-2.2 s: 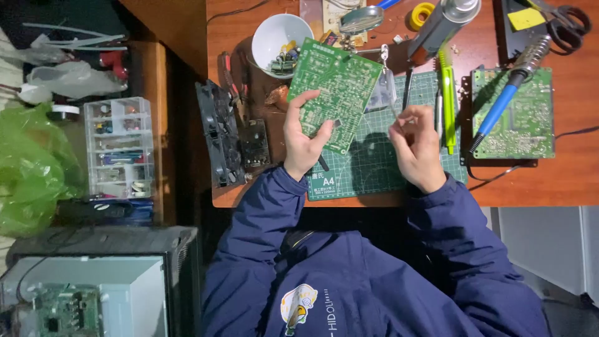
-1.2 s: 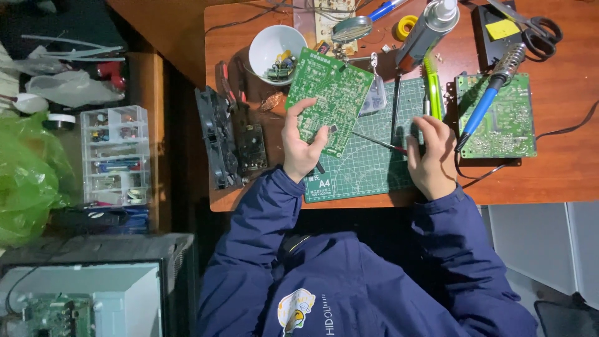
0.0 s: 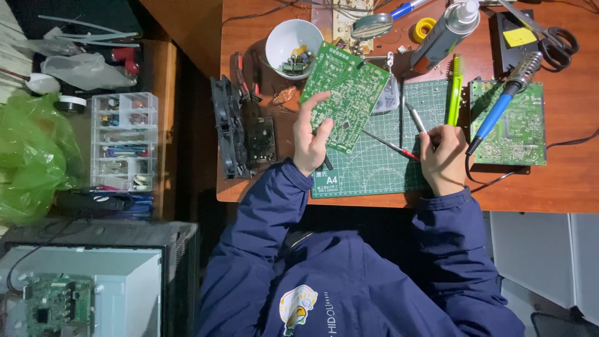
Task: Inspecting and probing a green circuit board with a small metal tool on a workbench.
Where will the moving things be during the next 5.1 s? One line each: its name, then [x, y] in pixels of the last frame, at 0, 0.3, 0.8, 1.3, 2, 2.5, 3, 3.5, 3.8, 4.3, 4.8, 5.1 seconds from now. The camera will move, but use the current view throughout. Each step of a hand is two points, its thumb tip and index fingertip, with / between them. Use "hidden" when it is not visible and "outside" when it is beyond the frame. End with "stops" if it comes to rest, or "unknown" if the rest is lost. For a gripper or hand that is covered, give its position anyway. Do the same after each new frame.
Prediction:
green circuit board with white lettering: [343, 95] [345, 97] [343, 91] [346, 88] stops
silver craft knife: [417, 123] [424, 117] [388, 125] [363, 115] [364, 114] [365, 112] [366, 112] stops
left hand: [329, 119]/[325, 95] [323, 118]/[323, 90] [334, 119]/[319, 86] [360, 132]/[321, 82] [359, 126]/[326, 83] [357, 126]/[324, 85] [359, 129]/[321, 86] [360, 128]/[324, 84] [361, 129]/[327, 85] [361, 128]/[322, 84] stops
right hand: [426, 134]/[432, 136] [432, 131]/[435, 133] [392, 132]/[382, 120] [369, 133]/[364, 137] [370, 132]/[362, 134] [369, 132]/[361, 132] [371, 131]/[363, 130] [371, 131]/[365, 131] [373, 132]/[367, 134] [372, 132]/[369, 132] [373, 132]/[368, 127] [373, 132]/[367, 127]

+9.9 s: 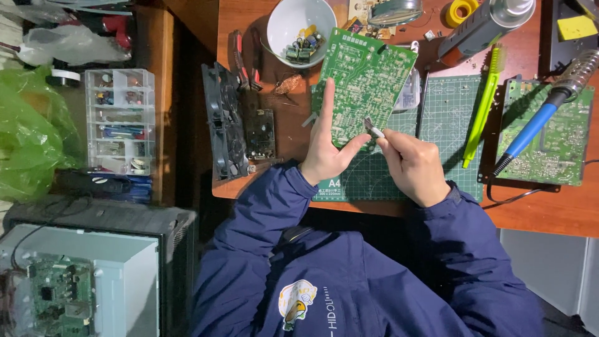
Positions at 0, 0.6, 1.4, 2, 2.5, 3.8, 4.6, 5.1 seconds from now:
green circuit board with white lettering: [364, 85] [364, 85] [363, 86] [364, 84] [366, 87] [371, 97] stops
silver craft knife: [377, 132] [377, 133] [377, 133] [377, 133] [403, 125] stops
left hand: [369, 134]/[327, 85] [367, 133]/[325, 83] [368, 133]/[329, 82] [368, 133]/[327, 81] [367, 134]/[324, 77] [354, 132]/[341, 87] [360, 132]/[336, 85] [357, 133]/[334, 84]
right hand: [384, 139]/[381, 139] [383, 137]/[382, 143] [383, 141]/[381, 141] [382, 140]/[380, 139] [397, 128]/[390, 126] [389, 131]/[393, 142] stops

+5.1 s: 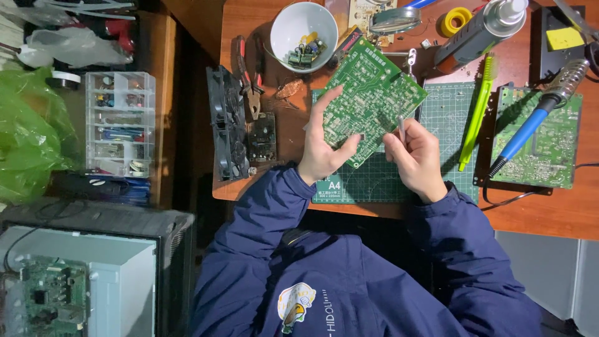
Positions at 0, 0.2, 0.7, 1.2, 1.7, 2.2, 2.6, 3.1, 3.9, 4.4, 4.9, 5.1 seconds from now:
green circuit board with white lettering: [370, 101] [369, 101] [373, 101] [363, 95] [363, 95] [356, 91] [358, 92] [359, 91] stops
silver craft knife: [402, 131] [403, 131] [411, 126] [378, 135] [377, 134] [377, 132] [373, 136] stops
left hand: [357, 135]/[336, 88] [353, 133]/[335, 88] [359, 135]/[330, 82] [356, 135]/[331, 87] [366, 134]/[334, 90] [363, 132]/[324, 90] [371, 138]/[326, 93] [371, 139]/[324, 91] [369, 141]/[326, 99] [372, 142]/[331, 96] [375, 141]/[329, 89] [372, 141]/[325, 89]
right hand: [387, 135]/[391, 147] [387, 135]/[391, 146] [396, 132]/[396, 140] [382, 137]/[383, 133] [381, 138]/[382, 133] [385, 138]/[384, 134] [381, 141]/[371, 145] [378, 144]/[371, 152] stops

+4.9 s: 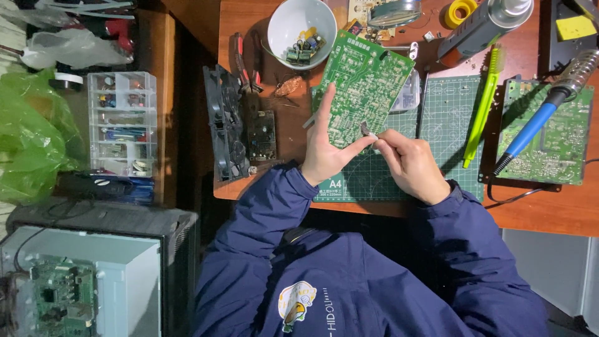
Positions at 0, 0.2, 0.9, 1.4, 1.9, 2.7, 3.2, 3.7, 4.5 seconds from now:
silver craft knife: [373, 137] [372, 136] [372, 137] [371, 137] [377, 136] [422, 115] [431, 119] stops
left hand: [374, 139]/[326, 87] [372, 138]/[322, 87] [373, 140]/[319, 87] [371, 140]/[314, 87] [371, 138]/[311, 84] [346, 126]/[311, 83] [346, 124]/[315, 82] [345, 125]/[316, 82] [344, 129]/[317, 82]
right hand: [381, 143]/[375, 150] [381, 142]/[374, 150] [380, 142]/[376, 152] [380, 142]/[373, 151] [383, 139]/[376, 148] [426, 124]/[425, 121] [431, 126]/[428, 112] [435, 131]/[435, 103] [435, 132]/[430, 105]

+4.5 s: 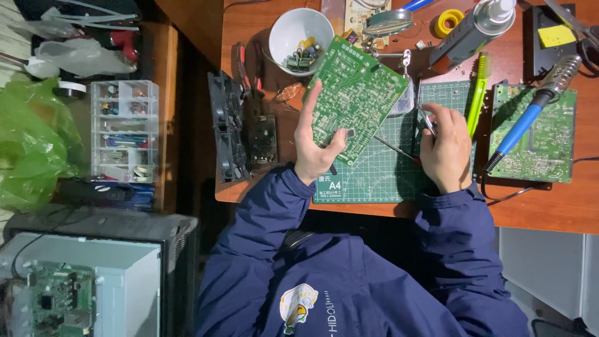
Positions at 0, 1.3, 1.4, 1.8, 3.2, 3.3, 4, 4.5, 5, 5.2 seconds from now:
silver craft knife: [428, 122] [377, 136] stops
left hand: [344, 130]/[318, 85] [366, 140]/[329, 91] [366, 139]/[328, 91] [367, 137]/[331, 92] [368, 140]/[330, 94] [367, 140]/[330, 95] [367, 141]/[330, 97] [369, 142]/[334, 99] [370, 142]/[331, 95] [370, 142]/[331, 95]
right hand: [430, 134]/[425, 107] [387, 141]/[381, 134] [386, 142]/[380, 136] [384, 141]/[380, 136] [385, 142]/[385, 139] stops

